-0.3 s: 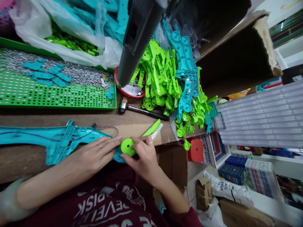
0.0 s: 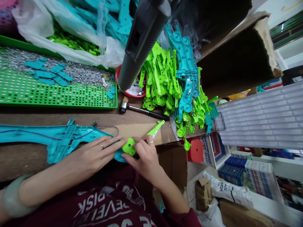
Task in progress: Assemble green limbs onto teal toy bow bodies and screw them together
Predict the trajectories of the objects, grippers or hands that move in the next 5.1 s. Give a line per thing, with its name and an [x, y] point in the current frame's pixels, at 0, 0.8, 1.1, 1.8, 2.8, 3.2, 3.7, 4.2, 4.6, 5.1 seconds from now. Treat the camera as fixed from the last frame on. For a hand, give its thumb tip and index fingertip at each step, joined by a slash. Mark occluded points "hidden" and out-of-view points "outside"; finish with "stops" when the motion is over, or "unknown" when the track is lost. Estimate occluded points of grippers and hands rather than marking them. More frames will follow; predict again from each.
teal toy bow body: [62, 139] [58, 135] [71, 121] [60, 133] [76, 122] [69, 130] [58, 144] [58, 144] [57, 142] [59, 135]
green bow limb with clear edge: [146, 136] [142, 139] [144, 138] [135, 164] [135, 164] [135, 164] [135, 164] [135, 164] [127, 150] [128, 141]
grey electric screwdriver: [141, 43] [141, 43] [141, 43] [141, 43] [141, 43] [141, 43] [141, 43] [130, 42] [122, 53] [117, 47]
left hand: [106, 154]/[122, 151] [113, 149]/[128, 144] [119, 145]/[129, 138] [114, 161]/[123, 151] [137, 132]/[135, 128] unknown
right hand: [121, 154]/[130, 151] [137, 153]/[131, 150] [137, 153]/[131, 144] [157, 141]/[148, 140] unknown

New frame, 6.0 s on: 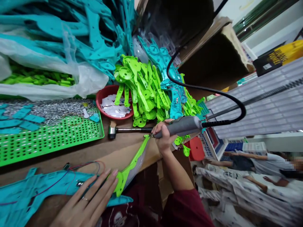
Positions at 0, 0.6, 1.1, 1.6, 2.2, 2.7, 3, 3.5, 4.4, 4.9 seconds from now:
teal toy bow body: [26, 195] [19, 193] [21, 192] [28, 196] [20, 204] [22, 196] [19, 196] [21, 197] [14, 204] outside
green bow limb with clear edge: [132, 165] [123, 165] [120, 165] [128, 171] [131, 169] [128, 168] [124, 168] [124, 170] [133, 165] [119, 193]
grey electric screwdriver: [179, 127] hidden hidden hidden [182, 164] [167, 165] hidden hidden hidden hidden
left hand: [103, 202]/[119, 180] [106, 190]/[120, 172] [111, 189]/[121, 171] [115, 191]/[122, 174] [113, 196]/[119, 178] [110, 191]/[121, 175] [112, 188]/[120, 172] [111, 189]/[120, 172] [107, 190]/[119, 175] [110, 194]/[112, 175]
right hand: [163, 123]/[166, 121] [95, 107]/[103, 96] [48, 99]/[66, 89] [57, 94]/[82, 87] [156, 154]/[160, 145] [143, 173]/[143, 157] [112, 126]/[116, 115] [66, 109]/[79, 101] unknown

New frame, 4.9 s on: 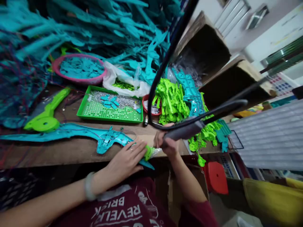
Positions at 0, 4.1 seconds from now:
teal toy bow body: [104, 137] [110, 143]
green bow limb with clear edge: [151, 151] [166, 151]
grey electric screwdriver: [182, 131] [163, 100]
right hand: [163, 137]/[160, 129] [124, 146]/[121, 144]

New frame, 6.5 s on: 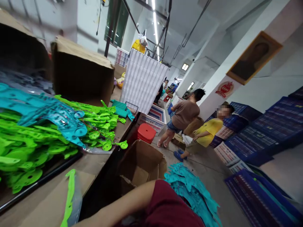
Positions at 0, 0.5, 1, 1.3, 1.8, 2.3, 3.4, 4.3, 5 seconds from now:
green bow limb with clear edge: hidden hidden [47, 187] [22, 197] [19, 200] [40, 187] [57, 178] [59, 180] [62, 177]

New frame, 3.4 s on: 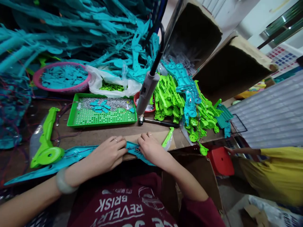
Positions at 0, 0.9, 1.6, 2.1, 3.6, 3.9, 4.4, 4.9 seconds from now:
teal toy bow body: [102, 152] [105, 150] stops
left hand: [124, 152]/[126, 153] [127, 153]/[132, 154] [128, 150]/[133, 149] [132, 151]/[135, 149] [126, 149]/[135, 146] [127, 151]/[141, 149] [132, 150]/[140, 150] [134, 152]/[140, 149]
right hand: [140, 145]/[140, 145] [140, 149]/[138, 149] [143, 145]/[141, 148] [146, 147]/[143, 150] [147, 154]/[143, 152] [147, 154]/[144, 153] [147, 154]/[143, 153] [145, 159]/[143, 157]

